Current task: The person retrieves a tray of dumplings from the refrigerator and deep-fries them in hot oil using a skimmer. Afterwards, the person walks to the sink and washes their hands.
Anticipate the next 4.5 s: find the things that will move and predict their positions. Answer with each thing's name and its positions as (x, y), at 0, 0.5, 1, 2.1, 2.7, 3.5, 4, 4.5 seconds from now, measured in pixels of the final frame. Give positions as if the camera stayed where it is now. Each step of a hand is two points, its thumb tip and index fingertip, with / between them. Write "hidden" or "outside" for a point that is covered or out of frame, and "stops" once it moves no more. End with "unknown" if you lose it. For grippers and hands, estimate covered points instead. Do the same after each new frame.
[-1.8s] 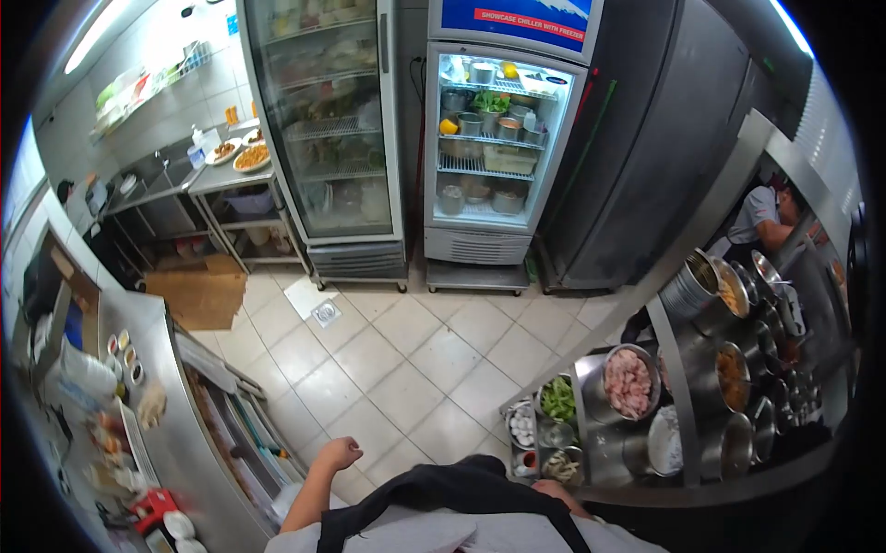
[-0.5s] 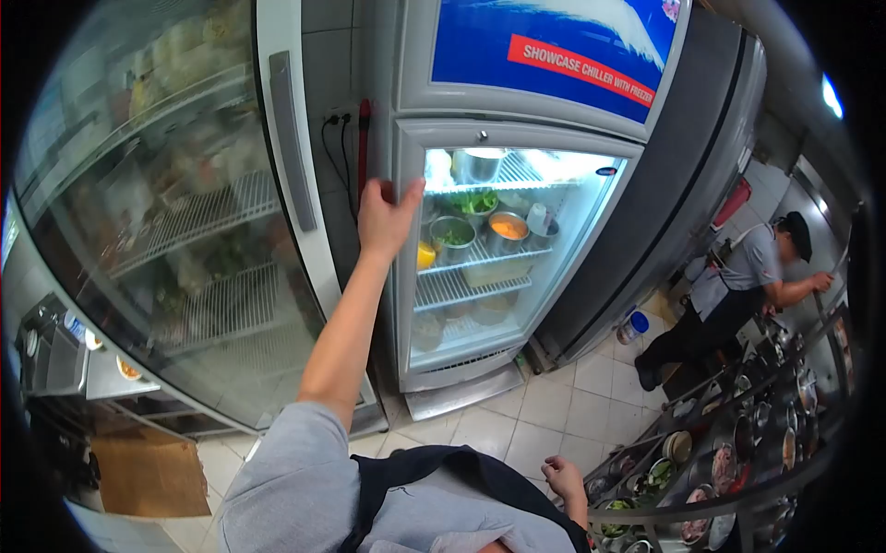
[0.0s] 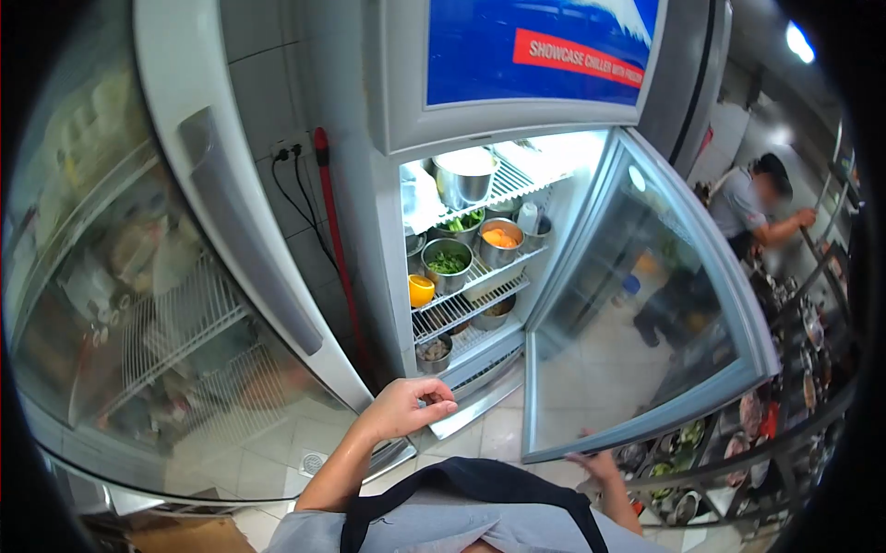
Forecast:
glass chiller door: (640, 315) (666, 299) stops
white foam tray of dumplings: hidden hidden hidden hidden hidden (533, 142) (581, 195) (567, 309)
clear plastic wrap: hidden hidden hidden hidden hidden hidden (581, 195) (566, 307)
white plastic basket of shrimp: (540, 156) (540, 156) (533, 156) (500, 168) stops
pair of round dumplings: hidden hidden hidden hidden hidden hidden (570, 188) (557, 315)
pair of round dumplings: hidden hidden hidden hidden hidden hidden (585, 205) (569, 330)
left hand: (454, 409)/(450, 403) (463, 401)/(458, 396) (471, 375)/(462, 372) (468, 364)/(457, 361) (458, 371)/(447, 370) (465, 369)/(456, 365) (538, 267)/(530, 249) (532, 270)/(532, 276)
right hand: (567, 457)/(582, 433) (542, 410)/(550, 397) (539, 171)/(548, 171) (520, 116)/(511, 122) (521, 106)/(510, 109) (550, 130)/(534, 134) (629, 212)/(614, 204) (605, 322)/(585, 314)

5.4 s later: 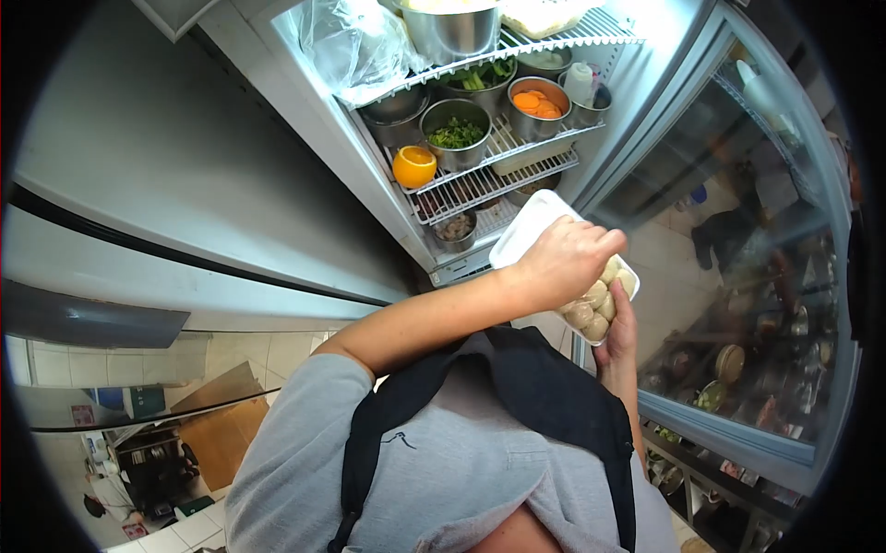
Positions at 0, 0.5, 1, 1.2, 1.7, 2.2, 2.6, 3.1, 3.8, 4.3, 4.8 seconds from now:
white foam tray of dumplings: (561, 265) (524, 258) (553, 213) (556, 208) (561, 217) (585, 237) (601, 272) (592, 257) (564, 237) (566, 278) (578, 281)
clear plastic wrap: (592, 283) (594, 264) (587, 264) (590, 258) (596, 263) (619, 283) (629, 310) (624, 292) (600, 272) (596, 303) (604, 309)
pair of round dumplings: (544, 257) (518, 266) (552, 203) (564, 193) (572, 201) (491, 232) hidden hidden (449, 199) stops
pair of round dumplings: (562, 274) (539, 279) (556, 221) (561, 227) (574, 243) (585, 258) (601, 290) (590, 273) (576, 242) (504, 201) hidden
left hand: (602, 253)/(604, 249) (629, 329)/(654, 308) (573, 227)/(543, 190) (579, 207)/(548, 177) (583, 212)/(564, 189) (508, 237)/(492, 226) (481, 188)/(466, 180) (486, 198)/(472, 184) (587, 253)/(572, 232) (518, 202)/(505, 190) (505, 186)/(500, 175)
right hand: (618, 281)/(599, 270) (596, 276)/(582, 261) (600, 239)/(586, 223) (603, 235)/(590, 217) (608, 239)/(596, 223) (628, 266)/(618, 254) (645, 297)/(630, 284) (632, 277)/(621, 268) (606, 253)/(597, 244) (603, 290)/(594, 283) (611, 296)/(604, 291)

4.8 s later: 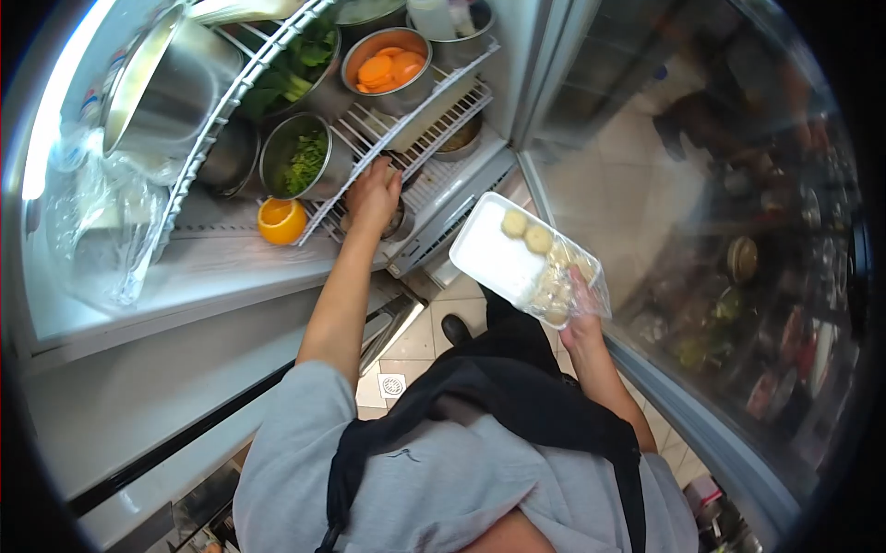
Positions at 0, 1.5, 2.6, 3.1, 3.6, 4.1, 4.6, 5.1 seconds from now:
white foam tray of dumplings: (526, 259) (530, 293) (566, 247) (565, 231) (560, 217) (586, 94) outside outside
clear plastic wrap: (568, 285) (513, 272) (551, 242) (545, 237) (526, 230) (565, 80) outside hidden
left hand: (401, 175)/(391, 165) (516, 221)/(496, 198) (465, 197)/(470, 196) (475, 190)/(470, 194) (430, 254)/(433, 251) (430, 178)/(440, 187) (420, 220)/(426, 229) (370, 249)/(378, 255)
right hand: (572, 269)/(564, 259) (585, 295)/(580, 278) (637, 255)/(621, 239) (641, 244)/(619, 229) (641, 227)/(612, 212) (718, 182)/(674, 129) outside outside

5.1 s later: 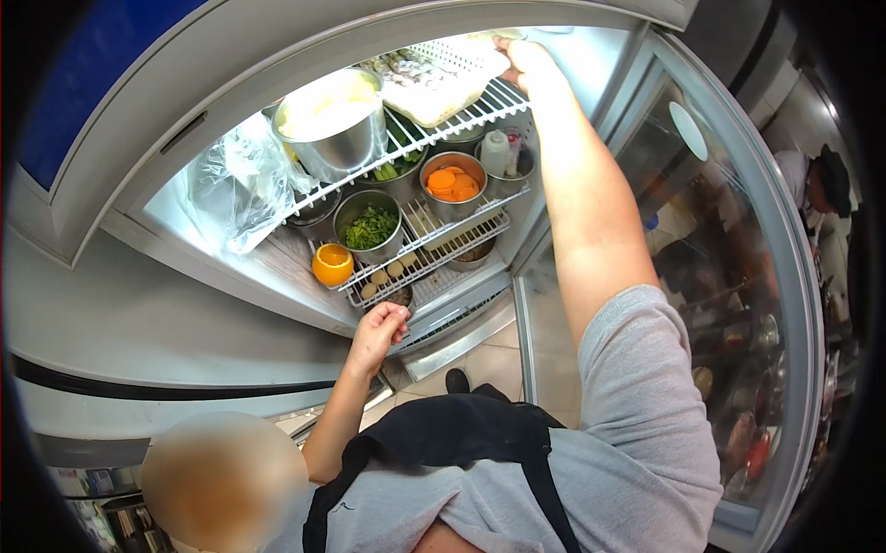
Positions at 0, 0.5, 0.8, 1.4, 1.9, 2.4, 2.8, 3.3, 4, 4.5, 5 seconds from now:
glass chiller door: (692, 290) (692, 290) (692, 290) (692, 290) (692, 290) (699, 366) (721, 432) outside hidden hidden hidden
pair of round dumplings: (374, 283) (374, 283) (374, 283) (399, 259) (404, 265) (400, 295) (472, 473) outside outside outside hidden
pair of round dumplings: (401, 263) (401, 263) (401, 263) (410, 257) (409, 262) (411, 283) (483, 475) outside outside outside hidden
left hand: (403, 310)/(406, 317) (389, 322)/(382, 319) (389, 290)/(373, 274) (405, 250)/(392, 248) (416, 272)/(405, 253) (419, 266)/(418, 267) (504, 476)/(500, 472) outside outside outside outside
right hand: (497, 33)/(488, 34) (501, 32)/(494, 39) (529, 119)/(520, 113) (493, 453)/(495, 450) (498, 485)/(501, 482) (610, 482)/(639, 482) (627, 485)/(661, 468) outside outside outside outside

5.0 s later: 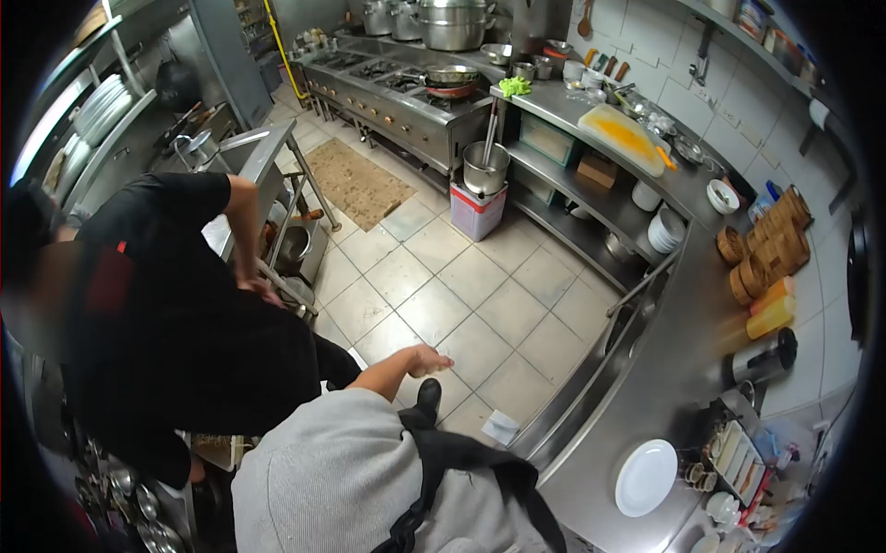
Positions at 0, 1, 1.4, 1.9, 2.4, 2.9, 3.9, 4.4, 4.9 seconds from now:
pair of round dumplings: hidden hidden (317, 173) (307, 91) hidden hidden hidden hidden hidden
pair of round dumplings: hidden hidden (323, 167) (313, 89) hidden hidden hidden hidden hidden
mesh skimmer with dark wooden handle: hidden hidden hidden hidden hidden (344, 32) (344, 32) (344, 31) (357, 7)
left hand: (450, 354)/(435, 362) (366, 187)/(358, 196) (329, 158)/(326, 168) (314, 86)/(313, 93) (289, 128)/(283, 138) (268, 118)/(264, 125) (267, 88)/(263, 93) (278, 78)/(275, 80) (285, 72)/(282, 76)
right hand: (614, 541)/(637, 540) (526, 220)/(527, 222) (414, 123)/(416, 123) (360, 96)/(363, 97) (333, 71)/(334, 72) (309, 73)/(311, 74) (314, 33)/(317, 34) (323, 32)/(323, 33) (326, 16)/(331, 15)

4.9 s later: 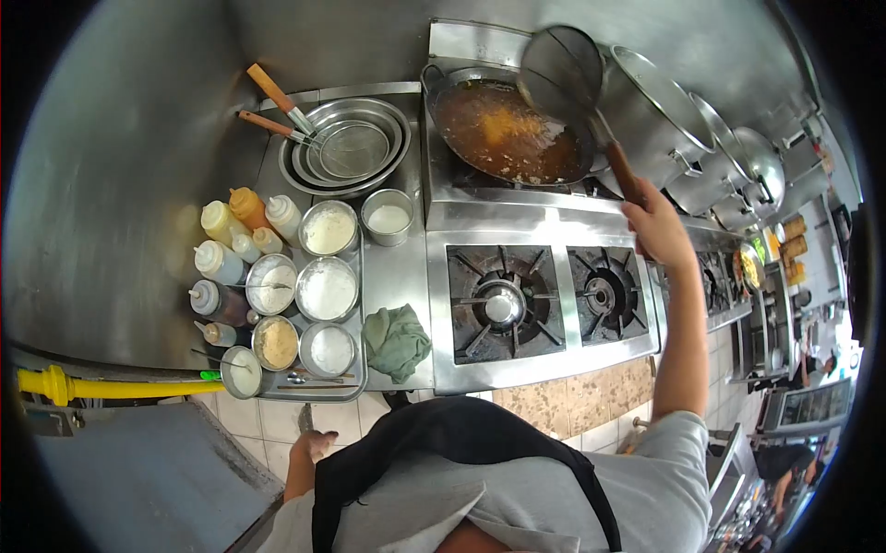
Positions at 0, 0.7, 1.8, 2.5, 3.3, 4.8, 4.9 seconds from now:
mesh skimmer with dark wooden handle: (562, 75) (508, 140) (557, 93) (488, 107) (579, 88) (485, 121) (483, 121)
left hand: (336, 433)/(329, 445) (339, 429)/(334, 434) (316, 455)/(315, 454) (313, 446)/(318, 450) (323, 437)/(320, 440) stops
right hand: (623, 205)/(623, 187) (586, 221)/(583, 229) (569, 168)/(571, 167) (519, 183)/(519, 190) (598, 194)/(598, 184) (547, 201)/(541, 209) (546, 204)/(540, 212)

